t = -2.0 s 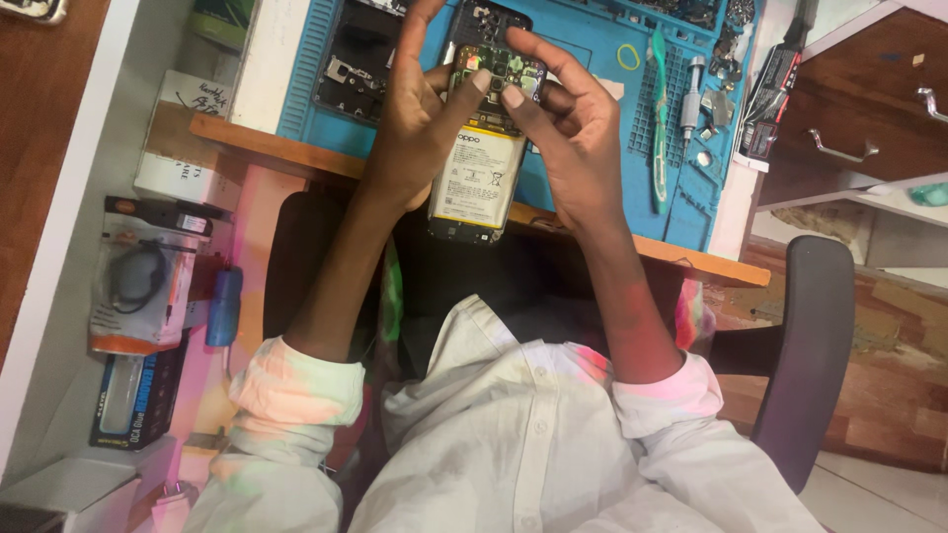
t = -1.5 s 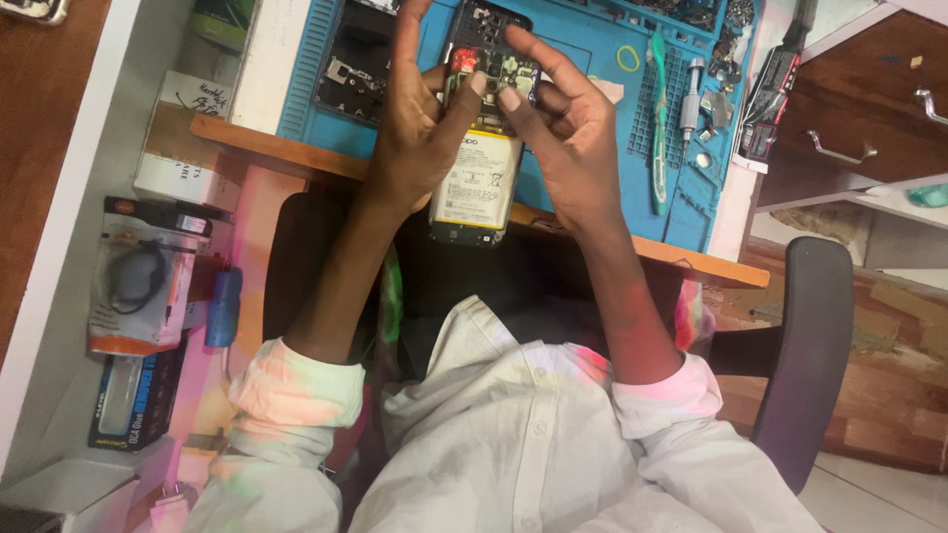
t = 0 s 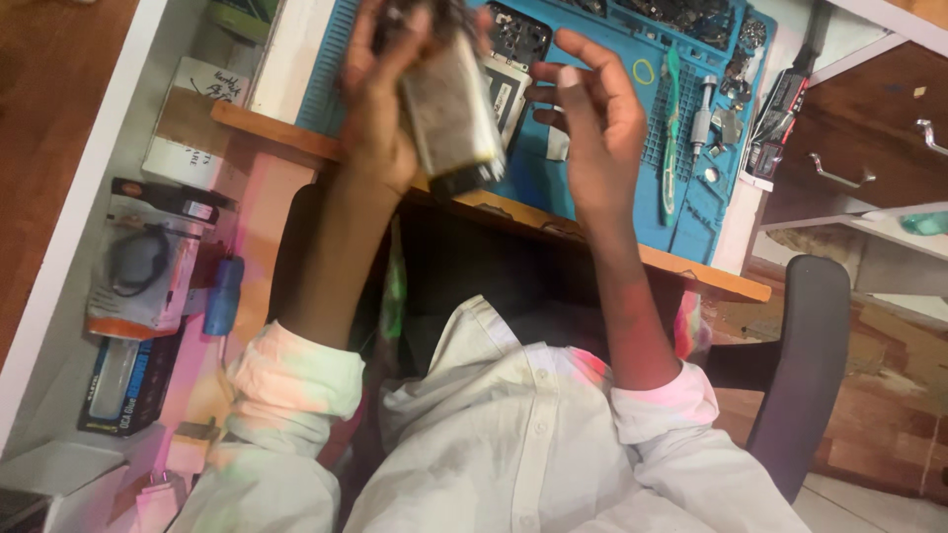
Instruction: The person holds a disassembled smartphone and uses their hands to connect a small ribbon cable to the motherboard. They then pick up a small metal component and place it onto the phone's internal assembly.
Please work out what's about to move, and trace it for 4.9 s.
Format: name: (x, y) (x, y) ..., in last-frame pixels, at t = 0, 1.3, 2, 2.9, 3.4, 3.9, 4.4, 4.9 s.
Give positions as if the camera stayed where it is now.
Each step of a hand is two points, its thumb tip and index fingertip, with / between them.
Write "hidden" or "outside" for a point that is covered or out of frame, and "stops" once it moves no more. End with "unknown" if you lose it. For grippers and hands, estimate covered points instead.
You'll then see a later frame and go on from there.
disassembled Oppo smartphone with exposed battery: (446, 96) (494, 142) (509, 166) (506, 170) (506, 174) stops
left hand: (422, 35)/outside (465, 52)/(510, 27) (494, 70)/(549, 70) (526, 102)/(547, 75) (520, 97)/(552, 82) (524, 106)/(550, 82) (531, 127)/(544, 74) (537, 161)/(554, 91)
right hand: (565, 72)/(558, 38) (626, 101)/(620, 91) (594, 110)/(603, 90) (570, 113)/(581, 77) (554, 128)/(556, 97) (552, 134)/(554, 104) (555, 133)/(547, 95) (556, 140)/(556, 104)

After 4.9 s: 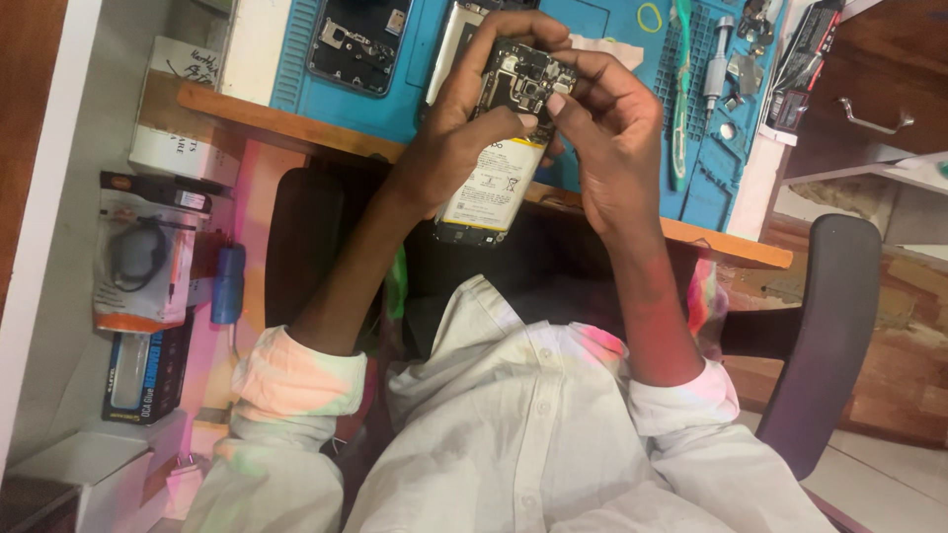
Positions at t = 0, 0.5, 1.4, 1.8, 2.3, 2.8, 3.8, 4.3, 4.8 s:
left hand: (530, 124)/(545, 44) (542, 112)/(545, 52) (541, 102)/(549, 39) (543, 99)/(549, 38) (548, 103)/(560, 39) (542, 94)/(546, 33) (547, 100)/(556, 38) (537, 87)/(545, 29) (495, 51)/(538, 26)
right hand: (551, 99)/(550, 59) (557, 100)/(551, 66) (559, 96)/(552, 65) (557, 95)/(550, 63) (558, 99)/(555, 66) (554, 97)/(550, 50) (560, 97)/(554, 62) (553, 97)/(576, 40) (546, 94)/(553, 79)

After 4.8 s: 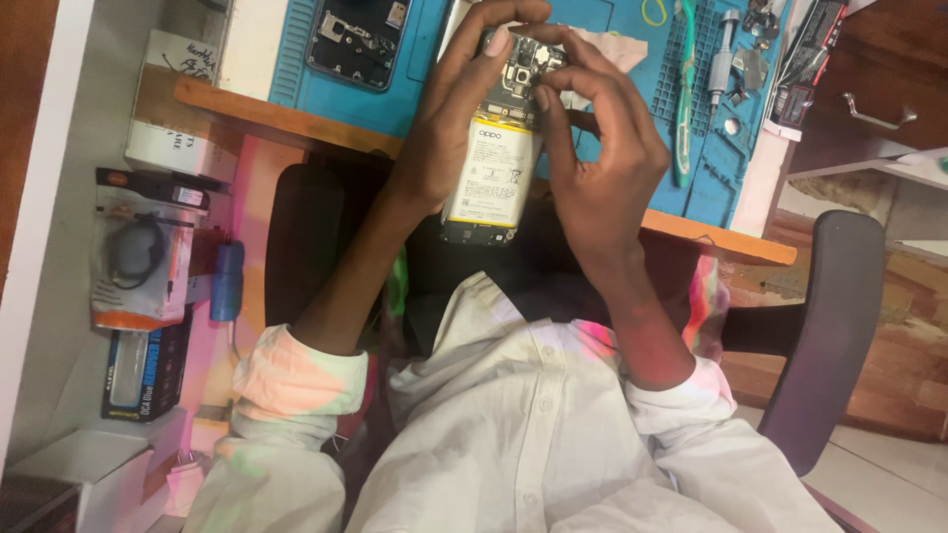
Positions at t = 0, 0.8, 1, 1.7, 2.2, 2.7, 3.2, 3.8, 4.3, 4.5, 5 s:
left hand: (492, 48)/(536, 23) (515, 88)/(528, 8) (511, 92)/(521, 9) (512, 98)/(535, 19) (514, 93)/(538, 18) (514, 100)/(540, 14) (519, 103)/(527, 7) (520, 107)/(537, 8) (523, 108)/(544, 14) stops
right hand: (544, 93)/(552, 77) (541, 96)/(575, 43) (537, 104)/(574, 40) (540, 100)/(563, 48) (537, 102)/(561, 46) (534, 104)/(559, 50) (539, 108)/(555, 33) (535, 108)/(553, 38) (535, 108)/(552, 42) (541, 108)/(552, 42) (533, 111)/(551, 39)

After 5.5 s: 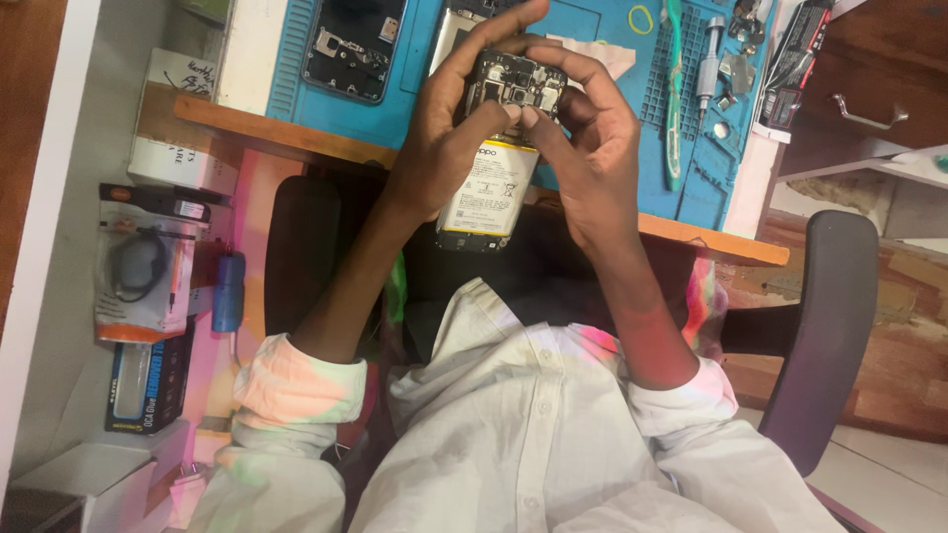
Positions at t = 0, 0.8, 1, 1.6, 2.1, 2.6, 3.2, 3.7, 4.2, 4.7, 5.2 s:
disassembled Oppo smartphone with exposed battery: (498, 151) (470, 134) (389, 99) (381, 93) (410, 116) (444, 137) (447, 148) (451, 149) stops
small metal phone component: hidden hidden hidden hidden hidden (502, 67) (489, 86) stops
left hand: (514, 115)/(530, 20) (463, 73)/outside (365, 19)/outside (337, 12)/outside (385, 27)/outside (429, 36)/outside (475, 86)/(493, 21) (480, 79)/(492, 14) (468, 82)/(487, 20) (475, 84)/(487, 19) (478, 83)/(489, 19)
right hand: (521, 116)/(534, 53) (572, 88)/(568, 39) (551, 89)/(558, 49) (481, 94)/(477, 78) (523, 29)/(527, 28) (522, 72)/(527, 44) (491, 104)/(507, 90) (492, 93)/(509, 49) (493, 86)/(499, 39) stops

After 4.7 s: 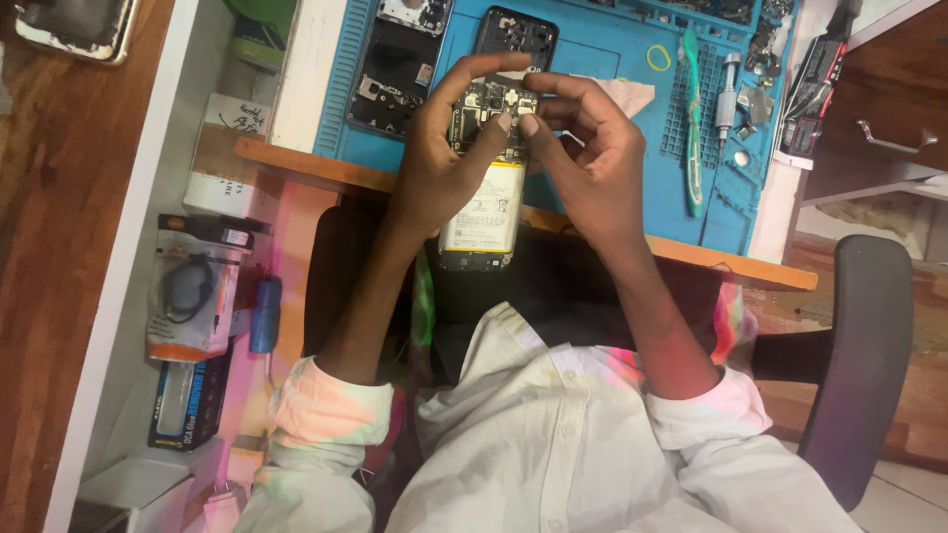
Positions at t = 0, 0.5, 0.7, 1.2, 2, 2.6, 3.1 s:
left hand: (508, 121)/(518, 64) (511, 120)/(521, 64) (512, 122)/(521, 69) (518, 119)/(512, 31) (510, 122)/(503, 35) (522, 124)/(518, 37) (520, 104)/(503, 33)

